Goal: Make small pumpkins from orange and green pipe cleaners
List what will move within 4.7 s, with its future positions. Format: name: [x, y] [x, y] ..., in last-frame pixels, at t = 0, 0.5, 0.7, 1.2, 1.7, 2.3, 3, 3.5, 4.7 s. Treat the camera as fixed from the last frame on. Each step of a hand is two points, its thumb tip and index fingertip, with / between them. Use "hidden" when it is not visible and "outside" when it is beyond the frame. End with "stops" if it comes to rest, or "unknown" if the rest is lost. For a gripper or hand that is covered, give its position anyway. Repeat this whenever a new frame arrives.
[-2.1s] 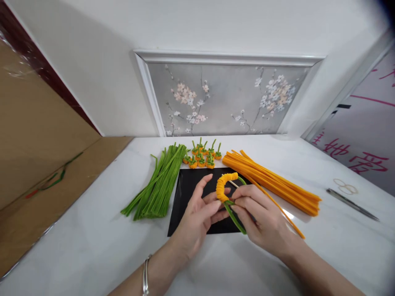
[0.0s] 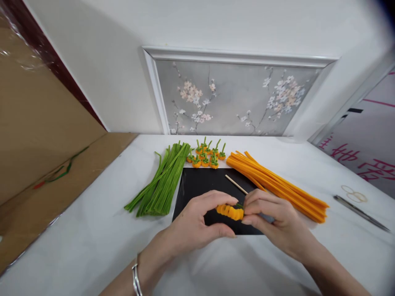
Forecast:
orange pipe cleaner coil on green stem: [230, 212] [230, 211] [232, 212] [229, 206] [232, 212] [234, 207] [234, 215] [236, 212] [228, 192]
left hand: [238, 234]/[240, 204] [232, 216]/[237, 210] [233, 216]/[241, 208] [230, 209]/[233, 204] [231, 213]/[240, 220] [232, 209]/[232, 204] [231, 220]/[235, 211] [230, 214]/[236, 212] [223, 194]/[217, 192]
right hand: [245, 216]/[244, 222] [249, 210]/[238, 209] [246, 215]/[236, 210] [250, 211]/[239, 207] [248, 212]/[237, 212] [257, 209]/[247, 210] [258, 211]/[246, 214] [258, 209]/[245, 212] [247, 198]/[240, 192]

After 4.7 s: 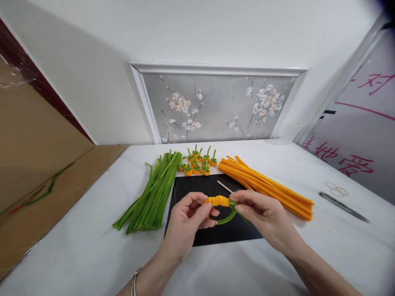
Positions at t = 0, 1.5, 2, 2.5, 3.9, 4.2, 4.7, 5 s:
orange pipe cleaner coil on green stem: [218, 201] [225, 212] [226, 215] [227, 216] [221, 223] [224, 211] [216, 206] [221, 204]
left hand: [213, 204]/[209, 202] [221, 217]/[217, 211] [220, 217]/[220, 215] [221, 217]/[223, 213] [222, 214]/[224, 221] [227, 220]/[220, 211] [218, 216]/[216, 220] [215, 213]/[216, 209]
right hand: [237, 205]/[231, 200] [238, 212]/[238, 214] [239, 212]/[235, 217] [237, 212]/[231, 214] [229, 216]/[222, 219] [236, 209]/[231, 207] [229, 215]/[221, 216] [235, 209]/[228, 210]

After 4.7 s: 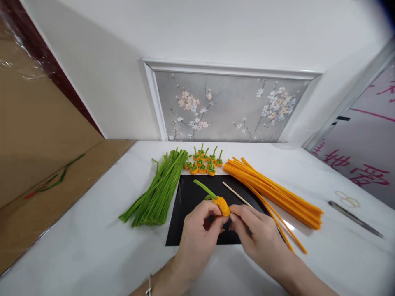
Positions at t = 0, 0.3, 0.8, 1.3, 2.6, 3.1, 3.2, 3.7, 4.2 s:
orange pipe cleaner coil on green stem: [222, 206] [227, 203] [225, 218] [227, 219] [226, 215] [227, 213] [228, 213] [226, 222] [220, 214]
left hand: [223, 216]/[221, 219] [221, 212]/[222, 208] [228, 216]/[232, 215] [232, 219]/[227, 217] [228, 216]/[231, 219] [223, 215]/[225, 208] [221, 213]/[223, 206] [226, 232]/[231, 211] [217, 223]/[225, 207]
right hand: [235, 215]/[227, 215] [241, 209]/[233, 210] [235, 215]/[229, 218] [243, 213]/[234, 214] [234, 217]/[226, 219] [236, 215]/[227, 209] [237, 213]/[231, 217] [230, 214]/[233, 230] [253, 197]/[262, 217]

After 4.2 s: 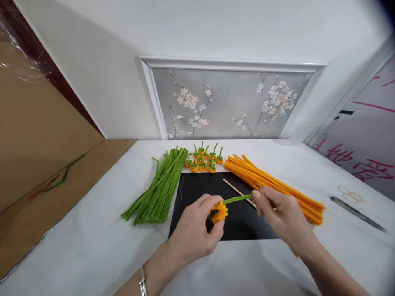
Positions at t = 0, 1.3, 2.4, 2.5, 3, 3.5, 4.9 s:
orange pipe cleaner coil on green stem: [220, 211] [230, 213] [227, 221] [226, 219] [222, 220] [222, 226] [226, 210]
left hand: [218, 220]/[225, 204] [227, 222]/[232, 206] [233, 213]/[230, 223] [231, 210]/[229, 221] [222, 199]/[228, 209] [231, 210]/[227, 215] [220, 217]/[230, 201]
right hand: [254, 193]/[262, 213] [242, 206]/[242, 214] [240, 204]/[246, 219] [242, 203]/[248, 217] [235, 210]/[230, 219] [234, 215]/[233, 223] [232, 218]/[229, 205]

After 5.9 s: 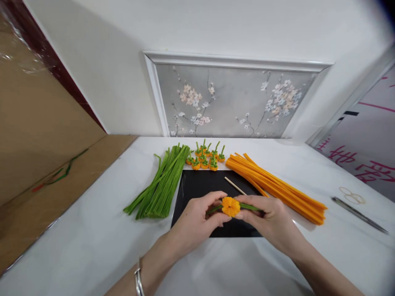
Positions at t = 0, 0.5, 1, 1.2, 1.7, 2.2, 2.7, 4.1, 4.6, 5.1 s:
orange pipe cleaner coil on green stem: [231, 206] [232, 212] [232, 214] [231, 214] [228, 207] [221, 201] [223, 204] [234, 214] [230, 208] [226, 198]
left hand: [229, 217]/[230, 199] [227, 218]/[235, 205] [235, 225]/[235, 209] [234, 224]/[234, 218] [233, 220]/[231, 202] [224, 197]/[232, 197] [222, 194]/[226, 201] [242, 223]/[247, 222] [239, 217]/[238, 201] [231, 206]/[226, 193]
right hand: [235, 212]/[228, 204] [237, 216]/[237, 209] [238, 216]/[238, 221] [236, 218]/[235, 220] [237, 209]/[236, 212] [234, 209]/[228, 206] [231, 216]/[229, 228] [245, 200]/[241, 207] [241, 208]/[230, 204] [231, 216]/[231, 195]

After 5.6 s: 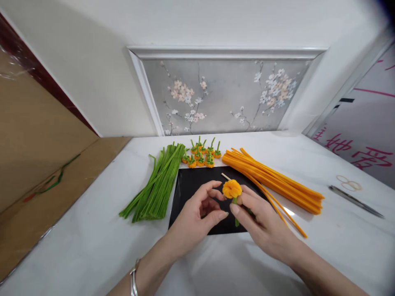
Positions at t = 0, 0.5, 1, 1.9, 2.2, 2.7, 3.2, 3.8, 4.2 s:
orange pipe cleaner coil on green stem: [232, 190] [220, 202] [221, 201] [221, 206] [223, 208] [222, 206] [229, 215] [223, 211] [217, 206]
left hand: [226, 210]/[223, 186] [224, 205]/[228, 195] [222, 198]/[227, 196] [229, 213]/[233, 201] [228, 211]/[231, 204] [231, 217]/[227, 200] [225, 221]/[241, 209] [227, 215]/[238, 210] [224, 201]/[222, 201]
right hand: [234, 206]/[241, 222] [230, 215]/[228, 222] [235, 212]/[232, 224] [238, 207]/[228, 212] [236, 209]/[232, 218] [240, 206]/[229, 212] [239, 209]/[236, 221] [236, 206]/[233, 212] [269, 174]/[262, 166]

